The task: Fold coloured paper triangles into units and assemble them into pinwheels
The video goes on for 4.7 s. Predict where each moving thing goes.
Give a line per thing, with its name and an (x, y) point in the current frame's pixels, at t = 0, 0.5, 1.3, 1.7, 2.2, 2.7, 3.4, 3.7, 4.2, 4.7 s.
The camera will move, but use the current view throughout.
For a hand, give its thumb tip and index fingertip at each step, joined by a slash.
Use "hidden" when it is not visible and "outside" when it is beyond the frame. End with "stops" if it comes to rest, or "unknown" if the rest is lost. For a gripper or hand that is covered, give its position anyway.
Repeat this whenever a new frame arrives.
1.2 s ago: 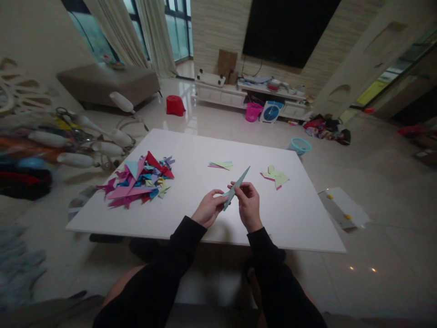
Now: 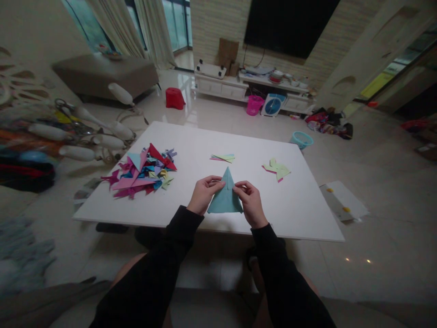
light blue folded paper plane: (226, 194) (226, 196) (227, 201) (227, 201) (228, 200) (226, 198) (227, 199) (232, 203) (237, 171) (239, 180)
left hand: (227, 183)/(223, 181) (228, 185)/(222, 183) (231, 190)/(225, 186) (230, 193)/(226, 185) (230, 196)/(227, 187) (228, 192)/(227, 188) (231, 189)/(225, 186) (226, 186)/(229, 178) (227, 187)/(227, 186) (229, 192)/(226, 194)
right hand: (233, 187)/(234, 188) (233, 188)/(236, 186) (227, 193)/(231, 189) (229, 194)/(231, 190) (229, 195)/(233, 189) (229, 193)/(231, 192) (229, 189)/(232, 190) (233, 191)/(238, 189) (239, 187)/(241, 186) (233, 191)/(226, 190)

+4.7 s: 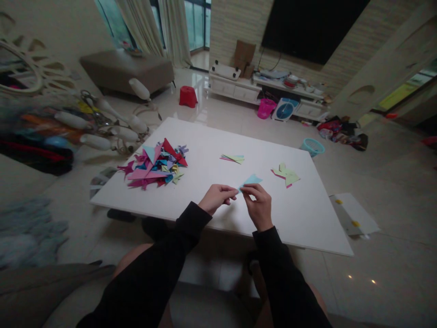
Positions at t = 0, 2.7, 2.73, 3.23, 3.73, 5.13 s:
light blue folded paper plane: (251, 181) (235, 158) stops
pink folded paper plane: hidden hidden hidden (150, 162) (175, 143) (234, 199)
right hand: (245, 191)/(238, 190) (153, 163)/(152, 161) (154, 163)/(152, 161) (156, 159)/(160, 162) (186, 147)/(188, 146) (245, 184)/(246, 183)

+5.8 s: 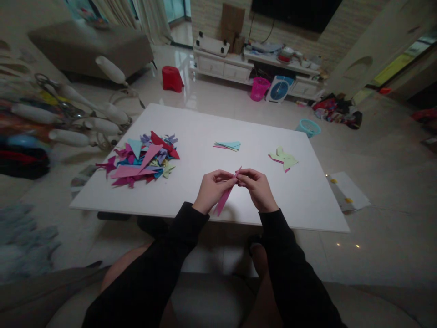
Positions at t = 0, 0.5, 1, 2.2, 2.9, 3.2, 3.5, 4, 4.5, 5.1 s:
pink folded paper plane: (225, 195) (231, 199) (232, 197) (227, 197) (220, 190) (222, 186) (225, 185) (222, 186) (223, 185) (226, 194)
left hand: (240, 180)/(234, 179) (236, 179)/(233, 179) (235, 179)/(230, 177) (235, 181)/(233, 178) (229, 179)/(231, 174) (231, 184)/(233, 172) (231, 182)/(231, 170) (231, 175)/(229, 169) (228, 173)/(221, 173) (236, 185)/(226, 183)
right hand: (236, 177)/(236, 175) (238, 178)/(237, 176) (236, 180)/(238, 174) (232, 178)/(234, 178) (226, 180)/(227, 176) (228, 176)/(229, 174) (228, 174)/(231, 173) (229, 175)/(232, 175) (232, 173)/(233, 175) (240, 170)/(245, 165)

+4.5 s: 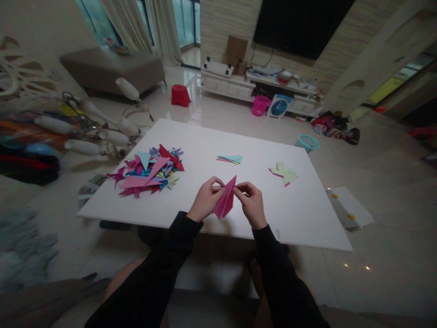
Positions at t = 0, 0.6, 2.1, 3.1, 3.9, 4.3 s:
pink folded paper plane: (226, 199) (228, 208) (229, 206) (233, 193) (228, 202) (229, 202)
left hand: (231, 188)/(224, 188) (238, 199)/(229, 197) (232, 201)/(234, 202) (230, 193)/(229, 194) (232, 190)/(225, 194) (233, 191)/(225, 192)
right hand: (234, 188)/(235, 189) (242, 186)/(247, 181) (248, 187)/(259, 183) (239, 188)/(242, 185) (228, 195)/(230, 195) (226, 198)/(228, 195)

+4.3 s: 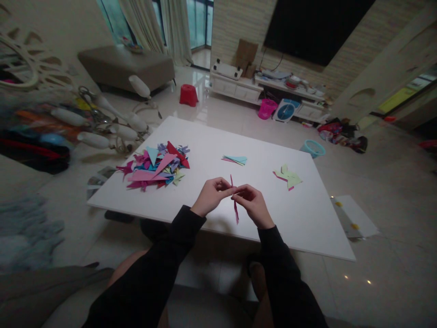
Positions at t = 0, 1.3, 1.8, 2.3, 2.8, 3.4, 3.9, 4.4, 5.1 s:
pink folded paper plane: (234, 200) (236, 197) (235, 197) (235, 194) (229, 196) (235, 204) (226, 199) (233, 176) (236, 148)
right hand: (232, 195)/(234, 193) (234, 193)/(238, 190) (232, 194)/(236, 191) (233, 192)/(237, 190) (229, 194)/(233, 190) (232, 195)/(232, 193) (229, 195)/(229, 194) (235, 174)/(239, 176) (239, 153)/(239, 153)

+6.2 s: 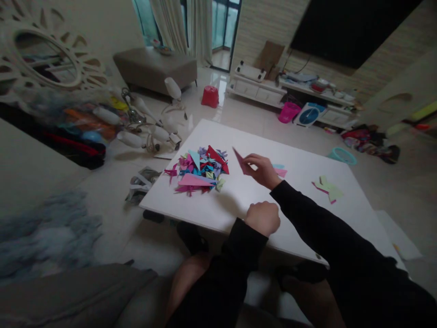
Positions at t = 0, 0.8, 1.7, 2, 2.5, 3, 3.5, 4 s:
pink folded paper plane: (241, 162) (306, 213) (309, 215) (313, 218) (305, 217) (310, 218) (308, 221) (307, 220)
left hand: (275, 216)/(274, 217) (325, 203)/(315, 201) (329, 204)/(316, 200) (325, 202)/(316, 200) (322, 205)/(308, 199) (329, 207)/(314, 207) (326, 211)/(313, 203) (327, 212)/(314, 203)
right hand: (245, 169)/(242, 170) (314, 214)/(313, 214) (318, 210)/(313, 210) (324, 209)/(318, 210) (324, 212)/(321, 209) (323, 211)/(322, 212) (321, 216)/(321, 218) (319, 217)/(319, 214)

